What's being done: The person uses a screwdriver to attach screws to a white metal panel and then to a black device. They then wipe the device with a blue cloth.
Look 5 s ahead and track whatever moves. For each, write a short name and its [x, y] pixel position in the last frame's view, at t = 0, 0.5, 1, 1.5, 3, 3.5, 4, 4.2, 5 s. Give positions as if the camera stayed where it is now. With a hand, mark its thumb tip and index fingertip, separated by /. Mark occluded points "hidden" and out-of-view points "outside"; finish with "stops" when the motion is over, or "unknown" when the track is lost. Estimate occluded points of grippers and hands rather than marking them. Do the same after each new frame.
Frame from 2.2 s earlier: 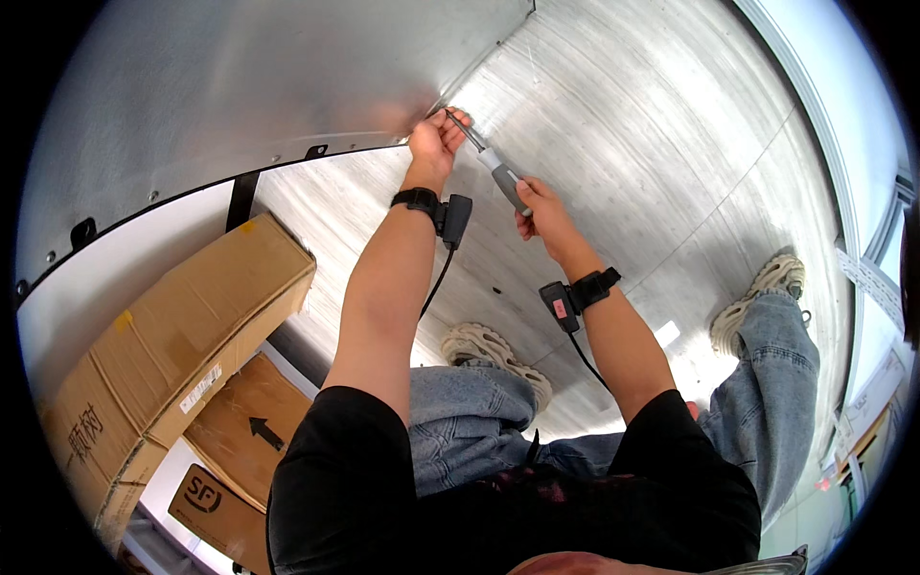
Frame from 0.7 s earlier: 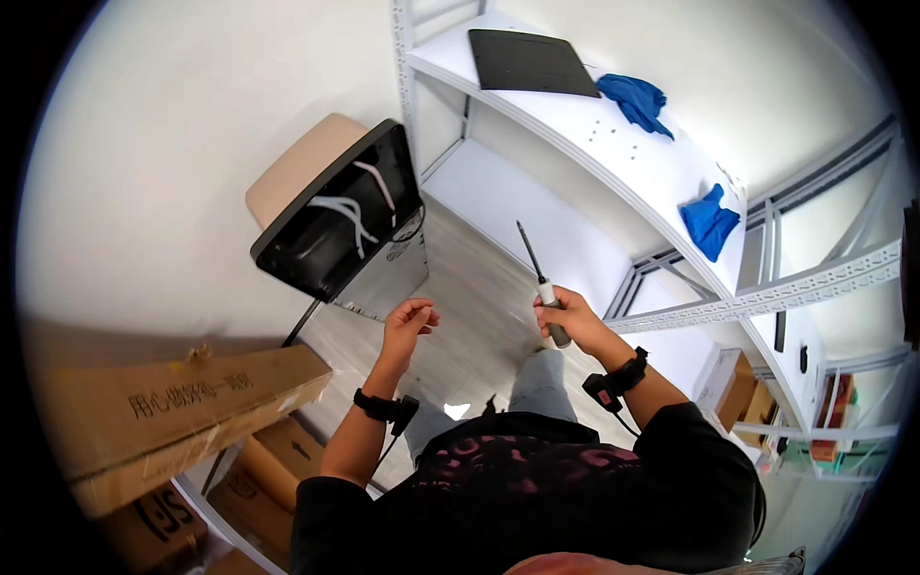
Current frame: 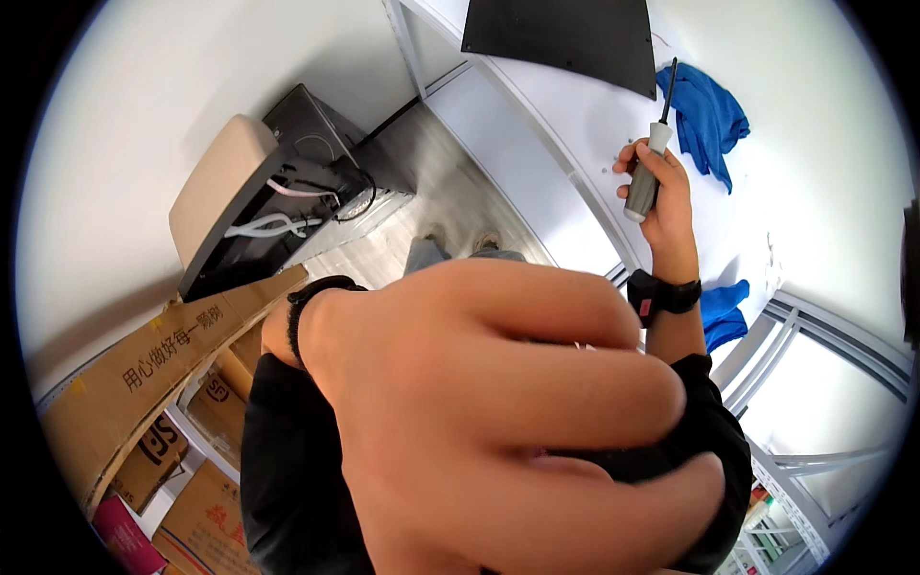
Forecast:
gray-handled screwdriver: [655, 147] [670, 85] [656, 78] [663, 76] [434, 177] [428, 177] [430, 181] [420, 188] [409, 184]
black plastic cover panel: [563, 34] [553, 32] [547, 45] [506, 60] [332, 264] [327, 266] [314, 275] [308, 276] [302, 259]
left hand: [631, 463]/[651, 436] [468, 79]/[453, 51] [464, 101]/[444, 59] [422, 158]/[402, 152] [294, 301]/[292, 301] [291, 304]/[289, 304] [268, 315]/[233, 318] [269, 308]/[222, 291] [263, 296]/[223, 276]
right hand: [643, 147]/[636, 146] [650, 88]/[651, 88] [636, 80]/[637, 81] [636, 64]/[645, 68] [407, 190]/[410, 175] [402, 189]/[408, 177] [400, 191]/[409, 176] [390, 197]/[399, 180] [376, 190]/[396, 173]

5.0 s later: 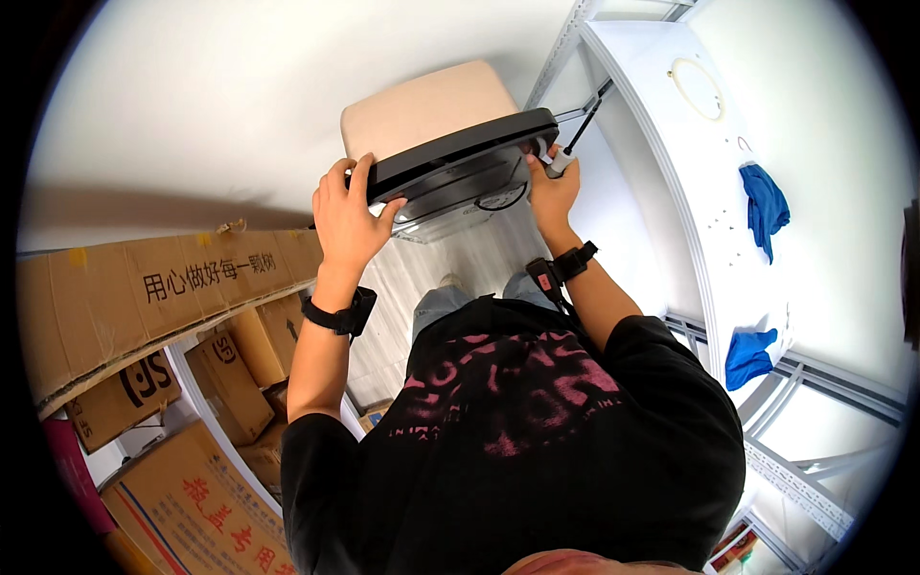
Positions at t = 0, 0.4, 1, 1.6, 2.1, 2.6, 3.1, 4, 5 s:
gray-handled screwdriver: [561, 162] [564, 146] [568, 140] [565, 138] [550, 133] [620, 195] [703, 248] [685, 223] [520, 252]
black plastic cover panel: [463, 178] [460, 175] [457, 181] [463, 172] [458, 162] [462, 142] [433, 154] stops
small screw: hidden hidden hidden hidden hidden hidden [705, 183] [669, 145] [457, 196]
left hand: [396, 201]/[371, 156] [396, 202]/[371, 162] [399, 194]/[372, 168] [414, 183]/[398, 153] [421, 163]/[412, 137] [480, 143]/[480, 115] [684, 182]/[694, 173] [655, 136]/[658, 141] [451, 188]/[460, 193]
right hand: [530, 156]/[550, 150] [532, 146]/[555, 124] [534, 141]/[557, 114] [529, 144]/[557, 110] [518, 140]/[548, 106] [603, 202]/[616, 185] [690, 261]/[702, 245] [688, 254]/[691, 228] [543, 274]/[538, 251]

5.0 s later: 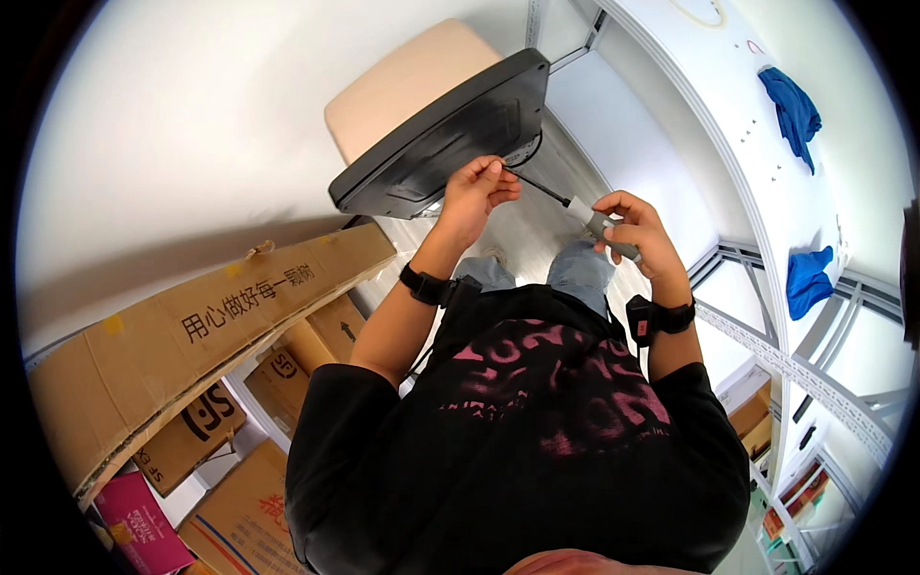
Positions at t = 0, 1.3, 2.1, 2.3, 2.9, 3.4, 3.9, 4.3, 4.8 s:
gray-handled screwdriver: [581, 211] [522, 181] [516, 168] [517, 169] [523, 165] [520, 166] [517, 164] [522, 180] [667, 173]
small screw: [503, 167] [458, 112] hidden hidden hidden hidden hidden hidden hidden
left hand: [495, 159]/[505, 162] [450, 116]/[450, 92] [450, 109]/[446, 87] [448, 108]/[445, 86] [450, 106]/[446, 82] [449, 107]/[446, 83] [446, 107]/[444, 83] [439, 109]/[436, 86] [587, 86]/[592, 71]
right hand: [609, 230]/[598, 207] [535, 219]/[541, 191] [539, 206]/[566, 180] [536, 210]/[576, 177] [548, 205]/[589, 180] [543, 208]/[576, 180] [546, 197]/[561, 177] [555, 211]/[564, 190] [685, 217]/[675, 194]

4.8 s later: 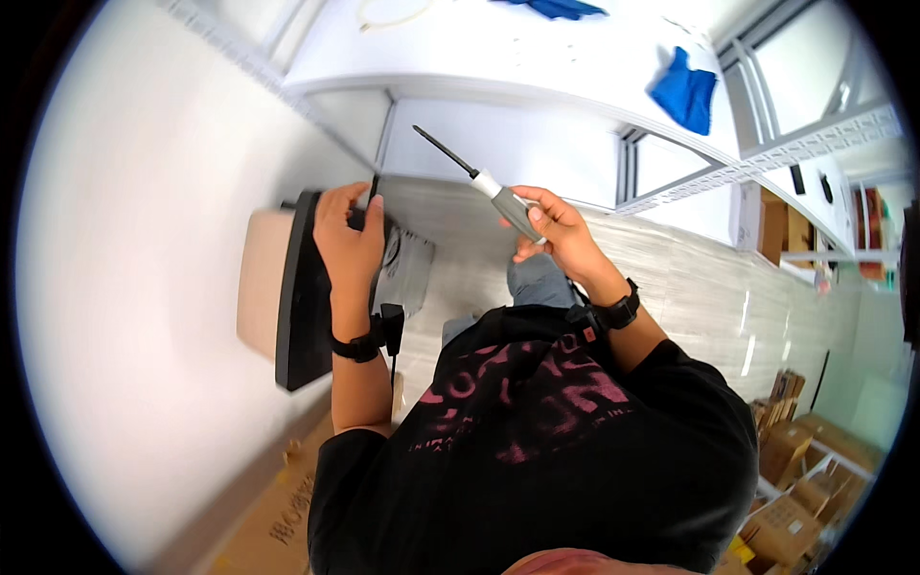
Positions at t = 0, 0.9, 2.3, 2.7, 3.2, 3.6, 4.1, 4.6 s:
gray-handled screwdriver: [490, 188] [628, 79] [503, 200] [481, 184] [463, 178] [459, 165] stops
small screw: hidden [577, 17] [381, 196] [391, 155] hidden hidden hidden hidden
left hand: [374, 198]/[367, 185] [548, 54]/[547, 50] [392, 211]/[405, 206] [377, 179]/[361, 160] [381, 173]/[375, 151] [377, 169]/[372, 149] stops
right hand: [532, 207]/[515, 194] [649, 91]/[640, 85] [540, 202]/[524, 183] [515, 192]/[504, 177] [494, 192]/[484, 172] [500, 182]/[499, 156] [499, 173]/[509, 144] [494, 168]/[503, 144]

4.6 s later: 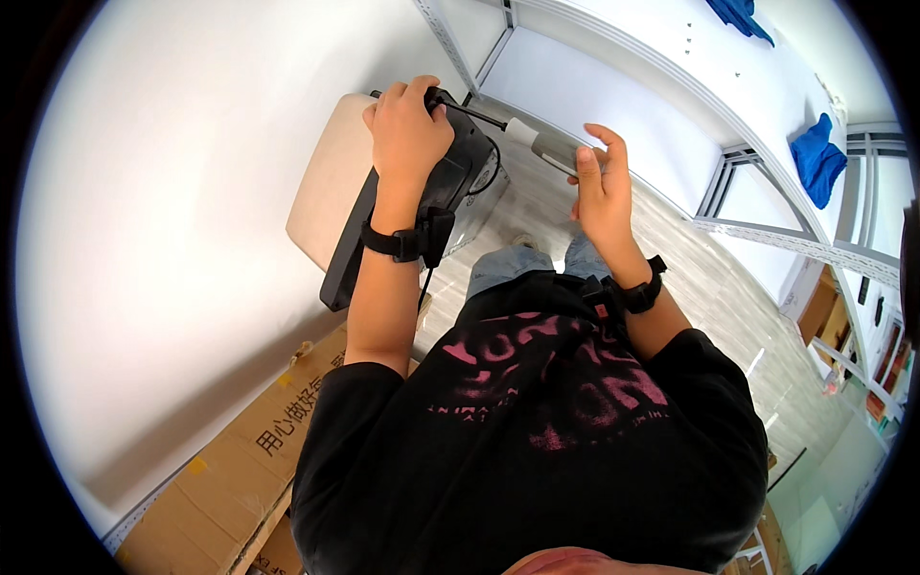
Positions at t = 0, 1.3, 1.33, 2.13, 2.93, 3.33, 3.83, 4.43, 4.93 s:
gray-handled screwdriver: [528, 137] [523, 138] [524, 138] [544, 138] [729, 144] [733, 142] [668, 139] [614, 166] [575, 191]
small screw: [736, 73] [736, 73] [736, 73] [736, 73] [697, 53] [679, 45] [600, 49] [513, 118] [495, 148]
left hand: [436, 107]/[436, 84] [432, 106]/[432, 83] [431, 105]/[431, 83] [432, 105]/[429, 83] [694, 74]/[691, 58] [670, 49]/[666, 40] [572, 47]/[586, 53] [501, 120]/[510, 121] [483, 147]/[496, 151]
right hand: [570, 159]/[592, 132] [577, 150]/[575, 139] [579, 149]/[573, 141] [614, 146]/[585, 151] [742, 184]/[734, 168] [754, 175]/[744, 155] [697, 163]/[687, 147] [645, 186]/[639, 164] [601, 209]/[594, 193]

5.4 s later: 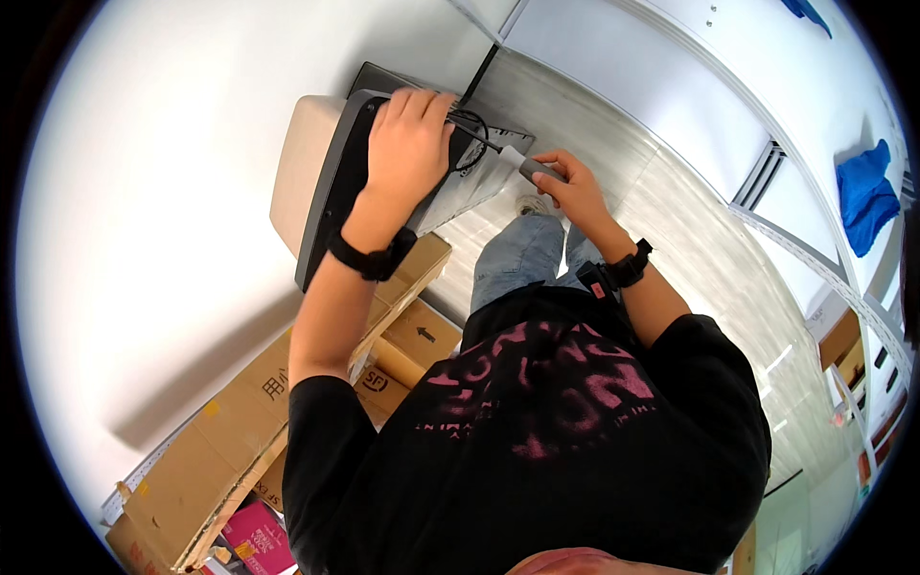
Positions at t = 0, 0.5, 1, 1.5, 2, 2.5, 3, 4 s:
gray-handled screwdriver: [515, 158] [497, 156] [496, 152] [509, 148] [510, 148] [510, 145] [509, 151] [683, 125]
left hand: [448, 122]/[450, 100] [414, 108]/[411, 114] [428, 106]/[425, 110] [442, 102]/[440, 106] [442, 101]/[439, 103] [443, 98]/[440, 100] [442, 103]/[438, 104] [625, 1]/outside
right hand: [536, 177]/[534, 163] [517, 178]/[522, 159] [520, 187]/[529, 154] [540, 162]/[549, 146] [535, 166]/[547, 149] [547, 159]/[553, 146] [538, 168]/[538, 160] [675, 168]/[674, 146]

